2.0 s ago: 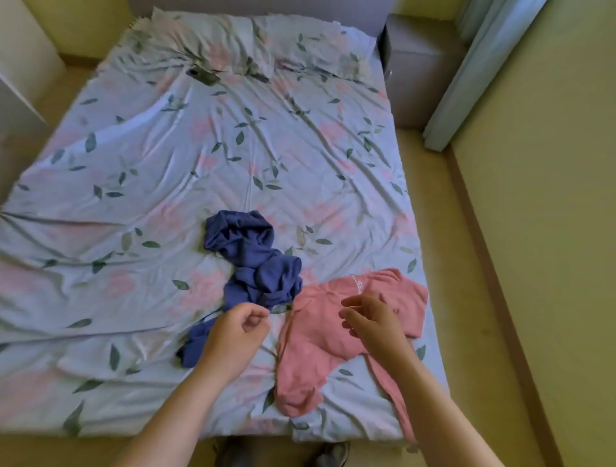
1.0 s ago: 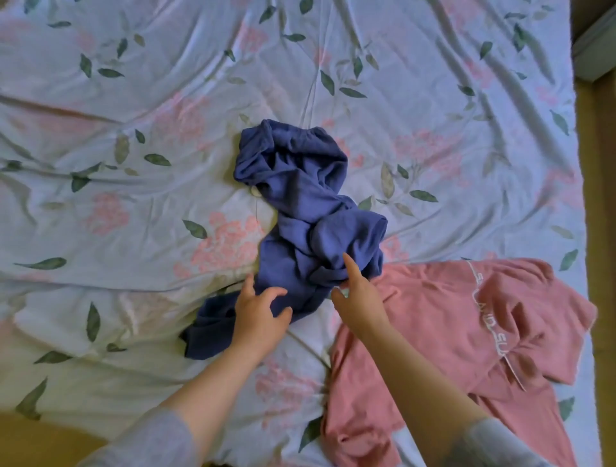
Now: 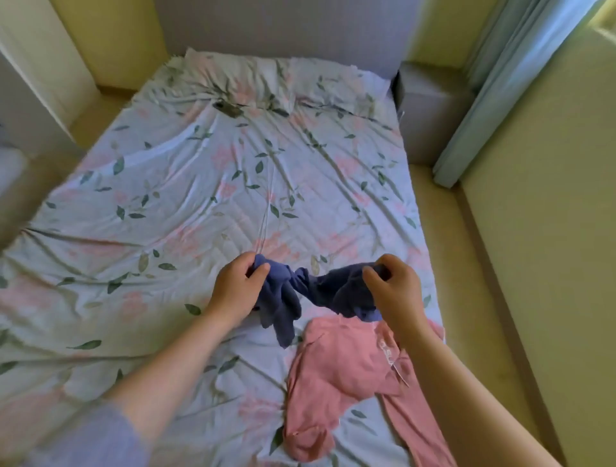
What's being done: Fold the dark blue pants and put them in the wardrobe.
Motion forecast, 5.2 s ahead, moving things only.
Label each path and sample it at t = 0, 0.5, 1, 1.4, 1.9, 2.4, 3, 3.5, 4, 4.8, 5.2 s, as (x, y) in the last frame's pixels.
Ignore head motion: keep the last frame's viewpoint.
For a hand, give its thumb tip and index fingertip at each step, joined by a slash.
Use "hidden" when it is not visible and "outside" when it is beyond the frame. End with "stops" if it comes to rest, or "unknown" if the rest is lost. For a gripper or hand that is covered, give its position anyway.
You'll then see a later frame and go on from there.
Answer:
dark blue pants: (313, 287) (342, 252) (352, 198) (359, 256) (426, 186) (413, 247) (377, 160) (465, 221) (515, 223) (489, 161) (474, 168)
left hand: (264, 264)/(258, 277) (361, 60)/(350, 97) outside (352, 66)/(342, 44) (448, 196)/(441, 151) (448, 40)/(488, 32) unknown
right hand: (369, 273)/(380, 281) (432, 208)/(445, 167) (457, 184)/(453, 203) (518, 22)/(503, 16) outside outside (486, 124)/(517, 69) outside outside outside outside

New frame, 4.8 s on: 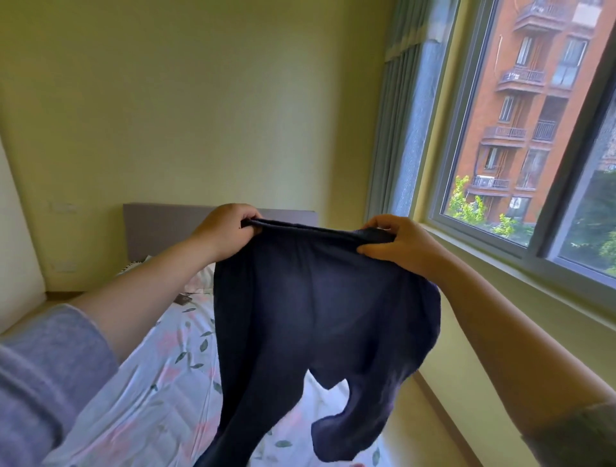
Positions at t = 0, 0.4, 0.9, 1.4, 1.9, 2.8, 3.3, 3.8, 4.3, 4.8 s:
dark blue pants: (313, 323) (310, 326) (291, 336) (277, 334) (295, 345) (309, 357) (301, 360) (279, 361) (274, 351) (290, 350)
left hand: (256, 226)/(264, 230) (259, 228)/(248, 233) (263, 224)/(250, 233) (247, 220)/(234, 230) (258, 246)/(256, 263) (301, 256)/(313, 266) (301, 273)/(314, 266) (280, 262)/(281, 275) (304, 262)/(305, 264) (308, 252)/(313, 252)
right hand: (360, 246)/(358, 234) (370, 242)/(373, 249) (391, 262)/(375, 253) (355, 262)/(368, 273) (370, 262)/(370, 266) (323, 264)/(319, 261) (305, 258)/(313, 262) (318, 304)/(319, 300) (334, 274)/(333, 265) (334, 289)/(333, 278)

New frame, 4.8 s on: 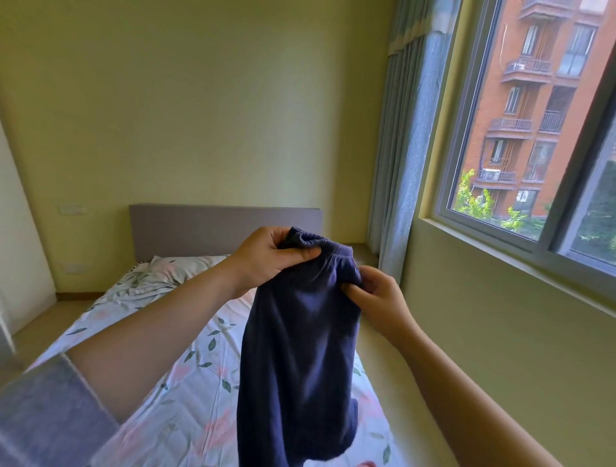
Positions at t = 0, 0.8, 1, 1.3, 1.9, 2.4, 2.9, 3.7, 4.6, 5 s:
dark blue pants: (300, 351) (303, 354) (295, 352) (265, 379) (273, 352) (303, 359) (399, 367) outside outside outside
left hand: (317, 251)/(323, 252) (285, 289)/(288, 250) (288, 276)/(296, 269) (303, 267)/(294, 280) (296, 240)/(302, 236) (296, 234)/(299, 231) (360, 267)/(361, 260) outside outside outside
right hand: (344, 288)/(342, 277) (304, 261)/(308, 246) (302, 256)/(306, 242) (333, 287)/(332, 279) (329, 350)/(326, 355) (359, 352)/(358, 353) (502, 367)/(500, 363) outside/(360, 463) outside outside

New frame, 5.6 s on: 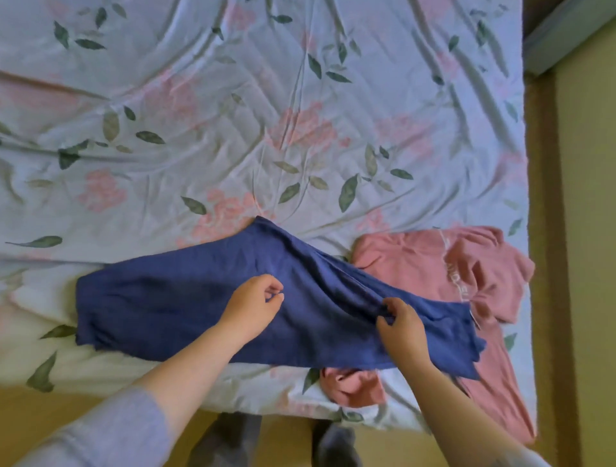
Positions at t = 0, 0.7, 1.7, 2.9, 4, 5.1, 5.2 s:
dark blue pants: (284, 308) (286, 293) (281, 293) (348, 305) (389, 315) (296, 294) (295, 285)
left hand: (279, 293)/(282, 289) (324, 309)/(325, 307) (349, 287)/(349, 265) (402, 263)/(392, 257) (442, 257)/(444, 249) (277, 296)/(280, 300) (270, 292)/(271, 296)
right hand: (383, 320)/(381, 308) (429, 313)/(433, 324) (436, 343)/(450, 318) (452, 318)/(467, 327) (477, 331)/(492, 340) (376, 306)/(382, 322) (384, 271)/(386, 283)

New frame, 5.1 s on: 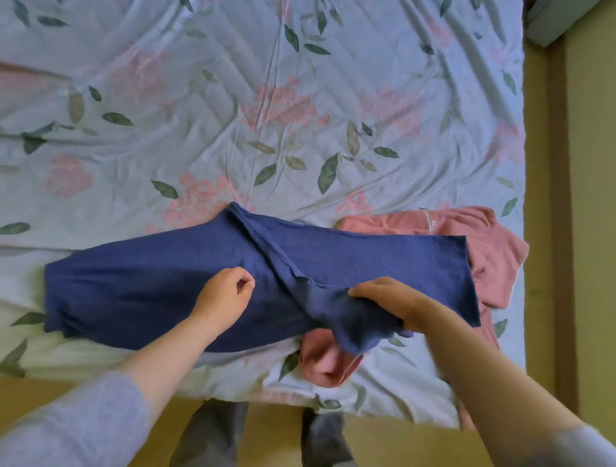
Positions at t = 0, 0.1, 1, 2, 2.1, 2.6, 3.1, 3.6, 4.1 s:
dark blue pants: (265, 279) (263, 270) (262, 267) (268, 289) (268, 287) (262, 290) (263, 290) (271, 288) (275, 293)
left hand: (248, 281)/(251, 286) (241, 277)/(243, 282) (201, 330)/(204, 307) (213, 367)/(201, 361) (218, 366)/(197, 367) (226, 302)/(218, 289) (225, 315)/(219, 316) (261, 322)/(247, 327) (281, 257)/(285, 245)
right hand: (350, 291)/(355, 307) (358, 254)/(358, 267) (300, 340)/(295, 316) (305, 360)/(307, 353) (302, 352)/(305, 350) (280, 268)/(300, 264) (361, 275)/(367, 281) (403, 305)/(422, 293) (394, 285)/(395, 294)

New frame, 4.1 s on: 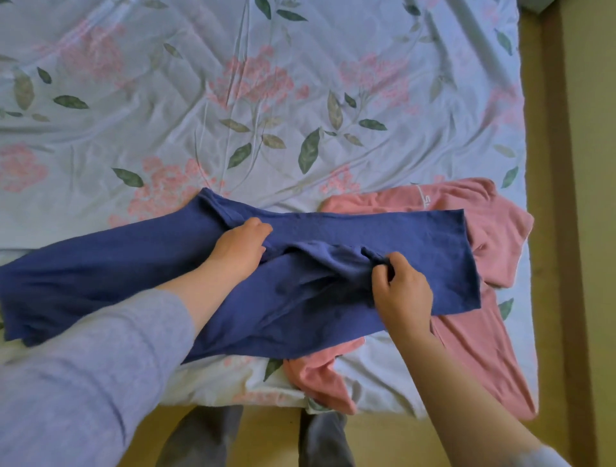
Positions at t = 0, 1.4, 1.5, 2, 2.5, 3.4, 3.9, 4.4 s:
dark blue pants: (255, 284) (264, 268) (266, 269) (273, 276) (279, 261) (325, 284) (256, 271) (256, 271)
left hand: (261, 244)/(266, 232) (326, 328)/(323, 311) (322, 318)/(322, 308) (345, 331)/(339, 320) (372, 241)/(370, 214) (389, 212)/(384, 215) (347, 235)/(348, 230) (140, 299)/(141, 295)
right hand: (385, 267)/(387, 277) (470, 266)/(471, 283) (472, 265)/(473, 282) (449, 249)/(458, 270) (454, 222)/(451, 230) (463, 240)/(460, 245) (435, 241)/(436, 237) (208, 273)/(204, 268)

